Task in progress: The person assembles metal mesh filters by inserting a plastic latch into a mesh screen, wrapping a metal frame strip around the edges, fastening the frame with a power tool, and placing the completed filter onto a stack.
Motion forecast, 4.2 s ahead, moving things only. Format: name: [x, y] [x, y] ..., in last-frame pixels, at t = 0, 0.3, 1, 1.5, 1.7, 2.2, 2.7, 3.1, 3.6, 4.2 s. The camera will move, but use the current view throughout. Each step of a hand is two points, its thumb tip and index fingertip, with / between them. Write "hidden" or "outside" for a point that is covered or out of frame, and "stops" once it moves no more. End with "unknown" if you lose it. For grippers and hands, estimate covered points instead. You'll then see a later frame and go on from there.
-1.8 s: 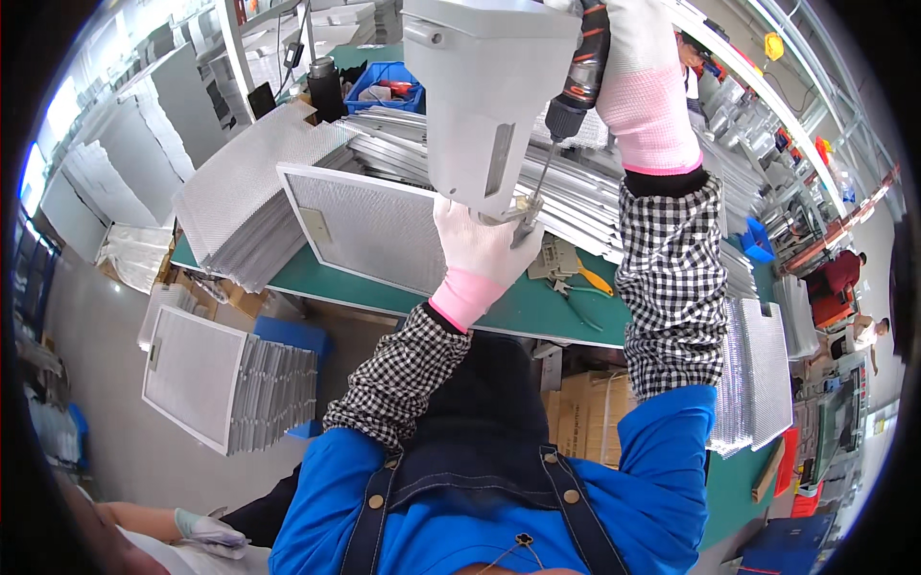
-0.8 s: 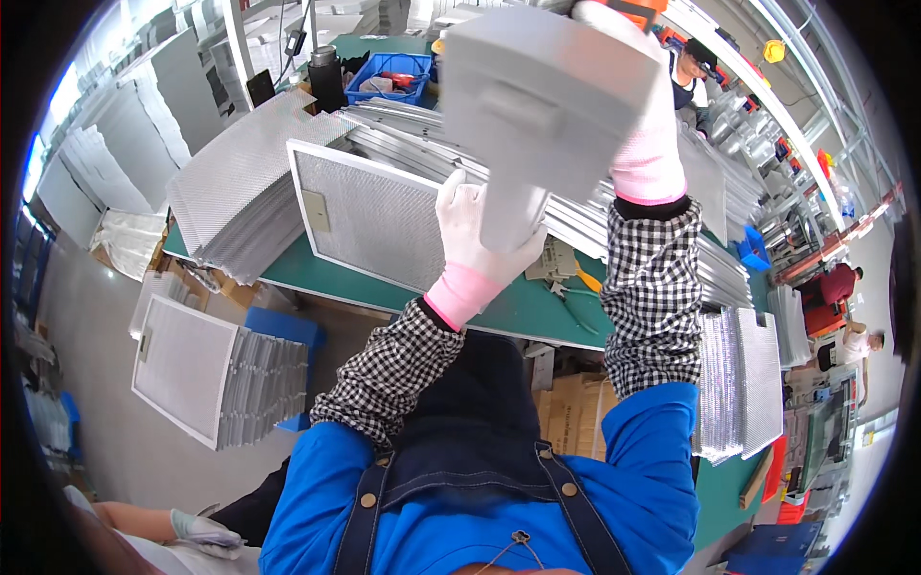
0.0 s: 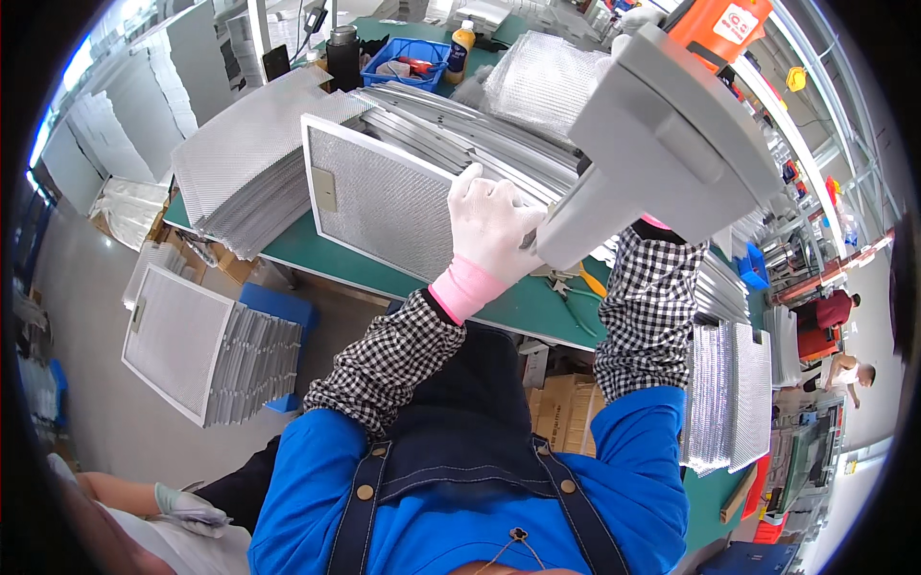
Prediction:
orange power screwdriver with gray screw feeder: [669, 129] [623, 85] [622, 95] [537, 105] [547, 143] [602, 117] [712, 138] [433, 64] [548, 136] [518, 163]
framed metal mesh filter: [396, 204] [396, 205] [401, 242] [460, 311] [489, 338] [494, 335] [485, 337] [484, 331] [491, 337] [489, 353]
left hand: [543, 228]/[540, 203] [544, 226]/[531, 223] [325, 256]/[279, 220] [347, 241]/[356, 240] [455, 271]/[453, 261] [482, 289]/[493, 271] [487, 296]/[490, 281] [493, 287]/[503, 264] [499, 295]/[503, 272] [492, 311]/[504, 286]
right hand: [677, 94]/[657, 69] [662, 74]/[645, 55] [747, 5]/outside outside [655, 40]/[612, 44] [683, 56]/[663, 61] [788, 87]/[761, 91] outside [647, 43]/[616, 55] [606, 104]/[570, 85]

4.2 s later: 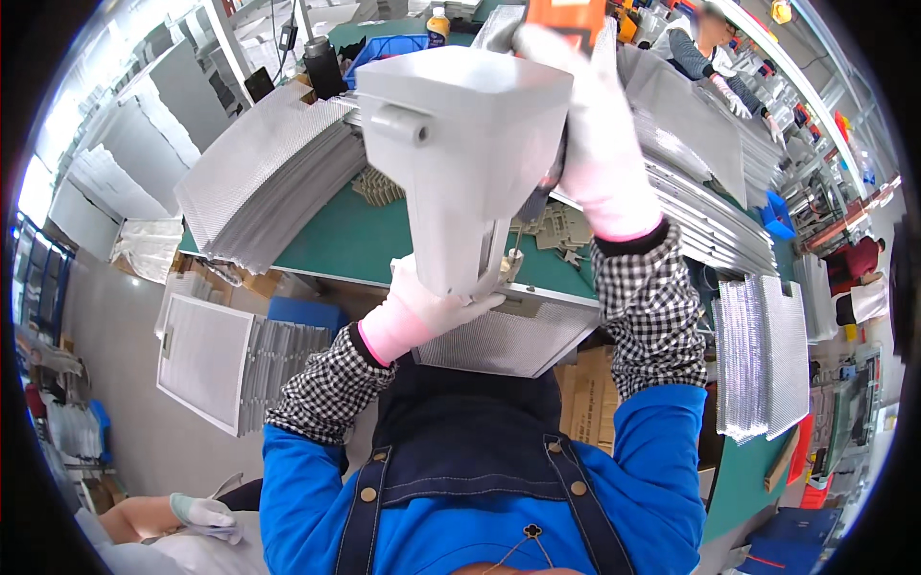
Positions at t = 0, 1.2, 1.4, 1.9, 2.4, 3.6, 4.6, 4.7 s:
orange power screwdriver with gray screw feeder: [482, 137] [549, 15] [523, 23] [566, 25] [547, 11] [603, 3] stops
framed metal mesh filter: [501, 333] [463, 272] [405, 256] [190, 348] [205, 355] stops
left hand: [491, 290]/[498, 264] [384, 271]/[399, 274] [300, 276]/[315, 275] [159, 389]/[168, 391] [312, 216]/[315, 203] [363, 242]/[360, 234] [351, 231]/[347, 219] [349, 222]/[344, 210]
right hand: [535, 53]/[498, 45] outside outside [624, 21]/outside [577, 38]/[586, 1] [405, 34]/[407, 30] [336, 65]/[336, 59] [339, 74]/[335, 67]

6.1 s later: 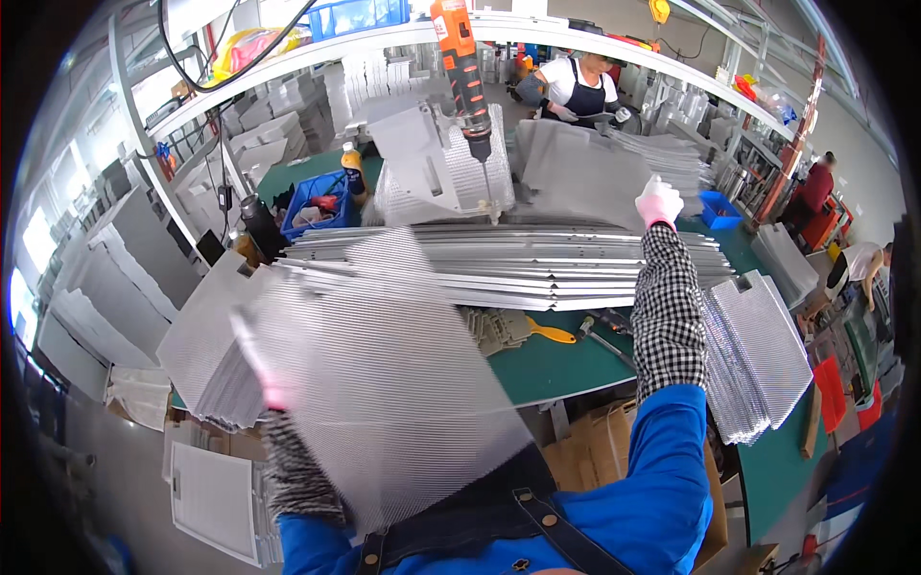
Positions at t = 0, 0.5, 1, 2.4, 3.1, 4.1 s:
notched metal mesh sheet: [389, 381] [456, 392] [452, 398] [457, 404] stops
thin gray mesh sheet: [590, 175] [610, 177] [458, 413] hidden hidden hidden
left hand: [230, 306]/[267, 273] [371, 308]/[413, 296] [350, 320]/[403, 306] [376, 331]/[406, 317] [376, 337]/[409, 323] [383, 333]/[415, 323]
right hand: [643, 194]/[653, 188] [690, 210]/[683, 200] [520, 402]/[514, 395] outside outside [491, 152]/[506, 141]

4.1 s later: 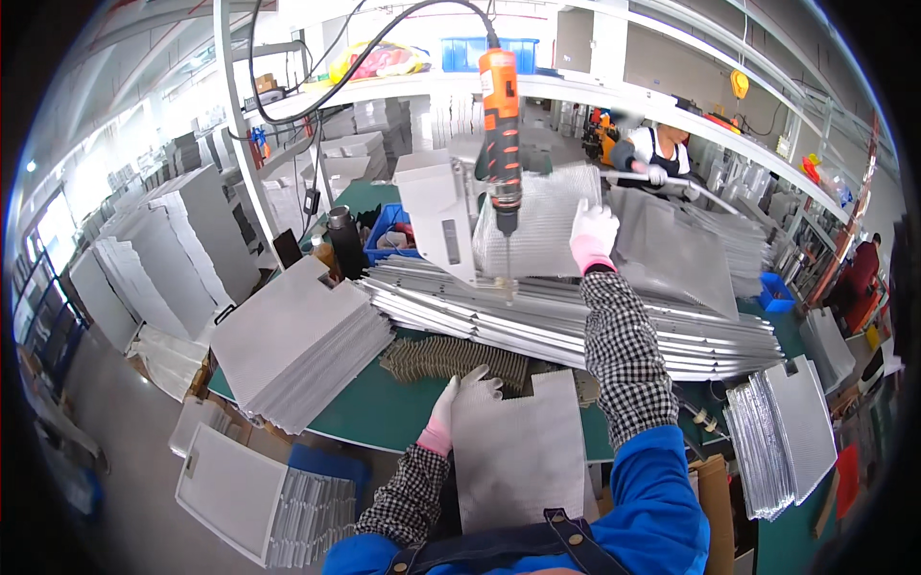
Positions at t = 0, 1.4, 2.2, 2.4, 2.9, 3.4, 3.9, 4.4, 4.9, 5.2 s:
shiny silver mesh sheet: [544, 223] [521, 462] hidden hidden hidden hidden hidden hidden hidden hidden
thin gray mesh sheet: [676, 252] [676, 252] [676, 252] [676, 252] [638, 320] [584, 396] [521, 465] [522, 473] hidden hidden
notched silver mesh sheet: [802, 427] [802, 427] [802, 427] [802, 427] [802, 427] [802, 427] [802, 427] [802, 427] [801, 406] [860, 360]
left hand: [453, 374]/[486, 369] [433, 366]/[485, 364] [418, 370]/[468, 366] [418, 372]/[469, 368] [448, 359]/[495, 355] [449, 364]/[497, 360] [424, 366]/[481, 362] [414, 368]/[459, 368] [421, 362]/[464, 357] [419, 363]/[464, 358]
right hand: [578, 214]/[592, 205] [577, 462]/[572, 452] [657, 387]/[658, 374] [722, 262]/[730, 253] unknown

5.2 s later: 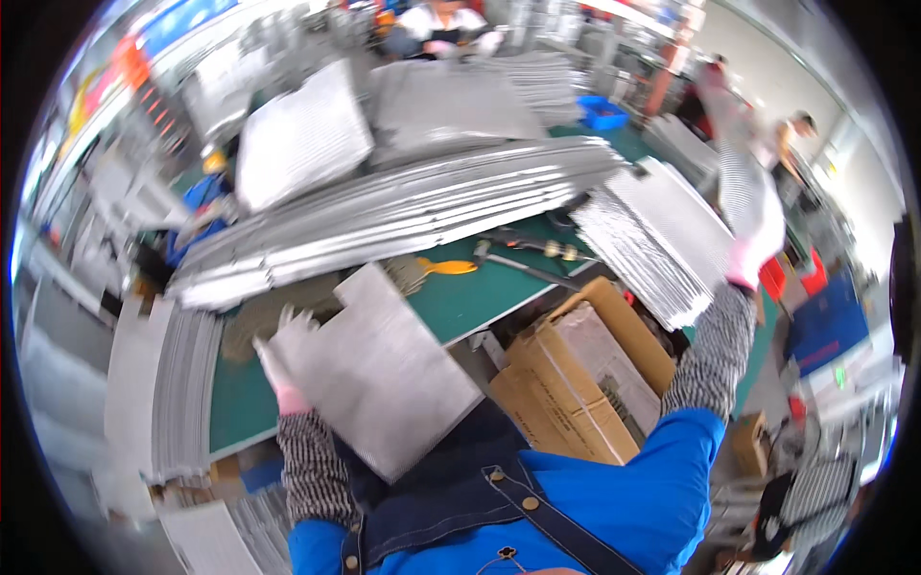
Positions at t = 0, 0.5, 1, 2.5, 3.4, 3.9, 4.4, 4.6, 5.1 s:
notched metal mesh sheet: [377, 371] [383, 381] [367, 376] [392, 421] [378, 429] [377, 426] [378, 422] [383, 407] [395, 403]
notched silver mesh sheet: [737, 158] [375, 389] hidden hidden hidden hidden hidden hidden hidden
olive plastic latch: hidden hidden hidden [445, 273] hidden hidden hidden [413, 245] [361, 327]
left hand: [255, 329]/[293, 302] [258, 335]/[298, 300] [226, 337]/[270, 296] [315, 426]/[355, 372] [311, 413]/[352, 359] [309, 408]/[352, 356] [304, 408]/[343, 354] [297, 378]/[334, 336] [289, 377]/[339, 336]
right hand: [749, 194]/[754, 176] [439, 326]/[423, 316] [426, 316]/[419, 283] [444, 270]/[452, 267] [804, 340]/[817, 321] [790, 313]/[812, 304] [666, 230]/[674, 189] [445, 265]/[429, 250] [380, 315]/[382, 315]

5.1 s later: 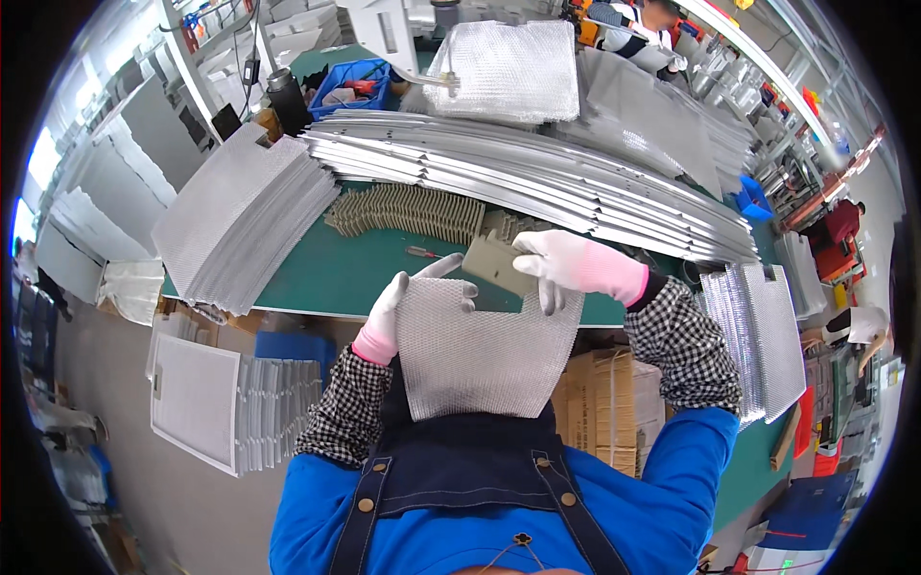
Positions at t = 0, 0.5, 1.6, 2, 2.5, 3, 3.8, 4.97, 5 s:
notched metal mesh sheet: [484, 349] [484, 357] [481, 346] [492, 347] [481, 355] [481, 342] [480, 329] [489, 360] [490, 360]
olive plastic latch: [494, 263] [486, 277] [465, 261] [471, 275] [487, 293] [485, 275] [499, 264] [506, 313] [506, 314]
long metal frame strip: hidden hidden hidden hidden hidden hidden [473, 103] [447, 297] [448, 297]
left hand: [402, 272]/[459, 261] [461, 301]/[454, 271] [428, 256]/[436, 236] [436, 260]/[441, 254] [476, 318]/[478, 297] [451, 284]/[438, 269] [443, 250]/[453, 242] [452, 313]/[444, 271] [448, 312]/[439, 272]
right hand: [521, 261]/[516, 263] [520, 277]/[517, 281] [492, 278]/[479, 250] [504, 284]/[494, 267] [510, 299]/[508, 288] [506, 272]/[478, 256] [647, 192]/[645, 184] [503, 313]/[504, 299] [507, 312]/[507, 298]

